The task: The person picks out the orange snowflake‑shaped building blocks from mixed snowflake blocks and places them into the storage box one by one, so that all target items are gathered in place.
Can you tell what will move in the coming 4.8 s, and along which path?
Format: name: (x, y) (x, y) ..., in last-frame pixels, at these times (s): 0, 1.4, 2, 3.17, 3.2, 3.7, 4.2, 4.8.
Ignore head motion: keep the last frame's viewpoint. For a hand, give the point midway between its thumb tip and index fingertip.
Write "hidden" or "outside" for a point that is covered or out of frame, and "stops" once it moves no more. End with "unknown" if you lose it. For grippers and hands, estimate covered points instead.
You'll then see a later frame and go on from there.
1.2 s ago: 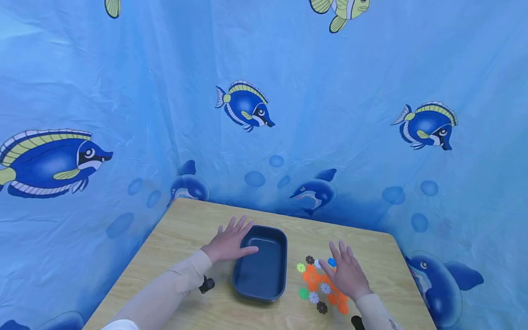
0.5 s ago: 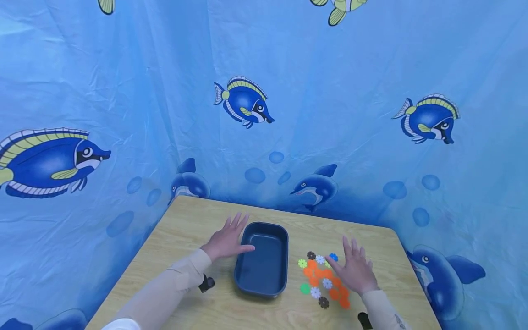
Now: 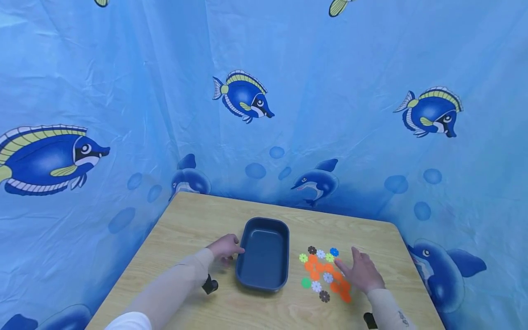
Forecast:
orange snowflake block: (338, 280) (338, 276) (302, 242) (247, 279) stops
right hand: (348, 257) (343, 279) (307, 244) (251, 266) (252, 263) (302, 228) unknown

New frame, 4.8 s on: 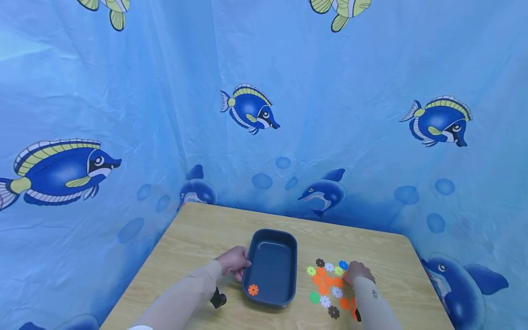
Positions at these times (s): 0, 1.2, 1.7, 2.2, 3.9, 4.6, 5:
orange snowflake block: (346, 278) (284, 234) (269, 255) (255, 274) stops
orange snowflake block: (337, 282) (337, 282) (337, 282) (337, 282) (337, 281) (298, 240) (279, 252)
right hand: (354, 278) (295, 234) unknown

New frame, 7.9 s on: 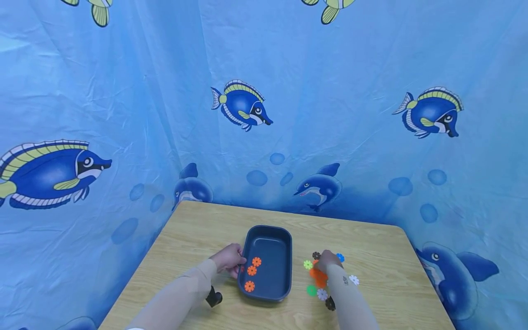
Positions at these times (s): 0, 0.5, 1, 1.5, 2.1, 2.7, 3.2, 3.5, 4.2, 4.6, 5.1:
orange snowflake block: hidden hidden (323, 274) (322, 270) (270, 238) (258, 248) stops
right hand: (323, 267) (321, 265) (328, 272) (328, 264) (278, 238) (264, 251) (268, 240) (286, 229) (318, 259) stops

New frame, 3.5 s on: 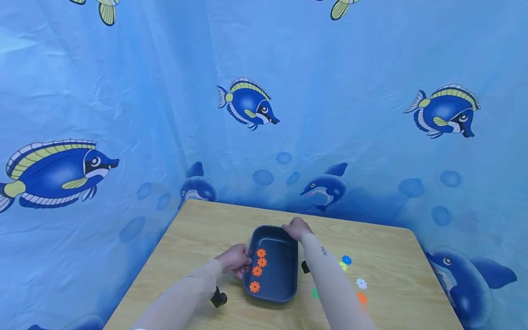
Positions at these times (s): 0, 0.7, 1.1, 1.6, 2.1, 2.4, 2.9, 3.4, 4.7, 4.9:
orange snowflake block: (318, 262) (318, 262) (318, 262) (318, 262) (316, 262) (317, 264) (291, 231) (264, 242) stops
right hand: (292, 230) (325, 261) (325, 262) (324, 264) (324, 267) (324, 268) (299, 236) (273, 243) (344, 257) (359, 276)

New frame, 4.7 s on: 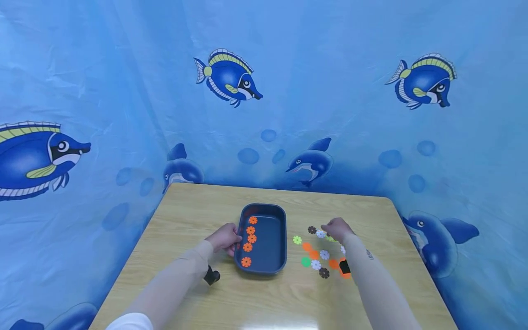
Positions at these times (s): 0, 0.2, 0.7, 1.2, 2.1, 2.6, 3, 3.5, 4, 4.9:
orange snowflake block: (344, 265) (344, 265) (343, 263) (335, 247) (256, 259) stops
orange snowflake block: (307, 247) (307, 247) (307, 247) (307, 247) (307, 247) (307, 247) (307, 247) (307, 247) (306, 247) (271, 226)
right hand: (330, 232) (344, 248) (345, 261) (341, 246) (261, 258) (265, 244) (301, 220) (310, 240) (311, 246) (277, 224)

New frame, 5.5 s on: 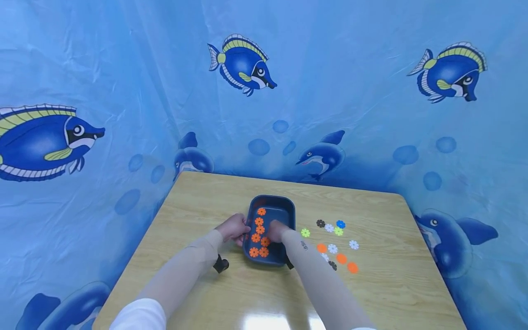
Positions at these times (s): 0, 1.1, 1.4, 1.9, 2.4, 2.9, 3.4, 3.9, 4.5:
orange snowflake block: (352, 268) (352, 268) (356, 268) (357, 269) (334, 232) (280, 220) (270, 228) (270, 232) (270, 232)
right hand: (272, 237) (361, 259) (362, 264) (363, 265) (341, 234) (287, 218) (274, 225) (280, 221) (341, 241)

